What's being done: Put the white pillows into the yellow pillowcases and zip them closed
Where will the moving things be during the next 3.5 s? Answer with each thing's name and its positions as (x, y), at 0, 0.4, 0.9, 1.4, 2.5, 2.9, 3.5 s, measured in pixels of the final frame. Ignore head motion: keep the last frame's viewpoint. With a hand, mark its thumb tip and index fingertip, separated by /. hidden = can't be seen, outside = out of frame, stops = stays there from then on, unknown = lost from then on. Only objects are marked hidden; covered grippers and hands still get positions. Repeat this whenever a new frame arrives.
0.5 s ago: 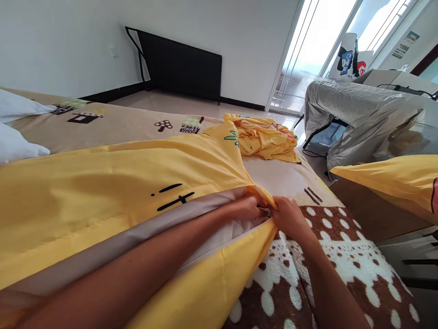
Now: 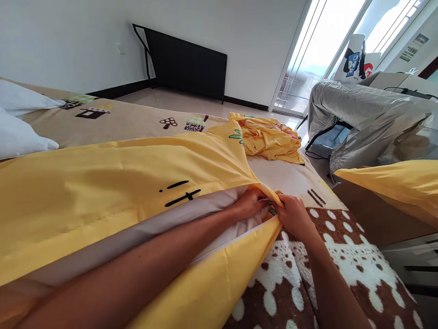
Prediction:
left hand: (275, 203)/(279, 203) (276, 199)/(278, 199) (277, 203)/(277, 196) (271, 198)/(275, 197) (262, 209)/(265, 210) (264, 211)/(270, 215) (262, 218)/(277, 213)
right hand: (277, 205)/(276, 213) (280, 208)/(274, 208) (273, 202)/(271, 201) (272, 207)/(271, 210) stops

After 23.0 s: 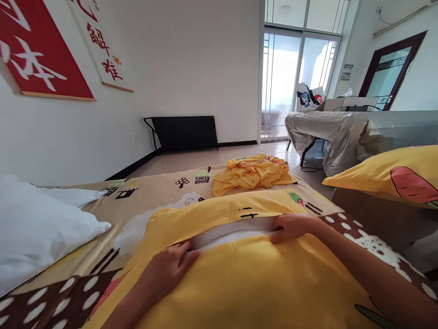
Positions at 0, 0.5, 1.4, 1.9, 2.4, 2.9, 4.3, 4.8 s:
yellow printed pillowcase: (236, 270) (225, 241) (218, 242) (217, 248) (213, 250) (194, 268) (197, 272) (199, 269)
white pillow: (229, 234) (223, 193) (212, 206) (214, 206) (211, 207) (201, 212) stops
left hand: (197, 249)/(189, 261) (157, 197)/(149, 199) (153, 221)/(154, 214) (161, 228)/(158, 232) (162, 228)/(161, 232) (146, 226)/(146, 229) (138, 235)/(148, 234) (138, 230)/(141, 234)
right hand: (274, 239)/(282, 238) (277, 185)/(288, 189) (278, 194)/(277, 195) (274, 205)/(273, 207) (274, 201)/(272, 200) (155, 234)/(149, 236) (139, 233)/(144, 232) (144, 229)/(149, 224)

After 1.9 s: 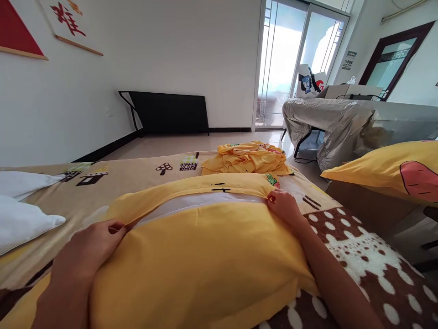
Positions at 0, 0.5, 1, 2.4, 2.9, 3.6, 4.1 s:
yellow printed pillowcase: (202, 251) (196, 255) (169, 283) (173, 284) (177, 280) (171, 287) (166, 292)
white pillow: (198, 201) (195, 202) (179, 211) stops
left hand: (128, 228)/(124, 232) (128, 228)/(128, 232) (100, 229)/(102, 231) (86, 241)/(104, 238) (90, 233)/(96, 236) (111, 218)/(123, 205) (112, 215)/(115, 226)
right hand: (271, 200)/(269, 202) (272, 196)/(269, 194) (107, 244)/(100, 245) (88, 239)/(98, 236) (96, 232)/(107, 225) (131, 211)/(138, 209) (116, 218)/(124, 217)

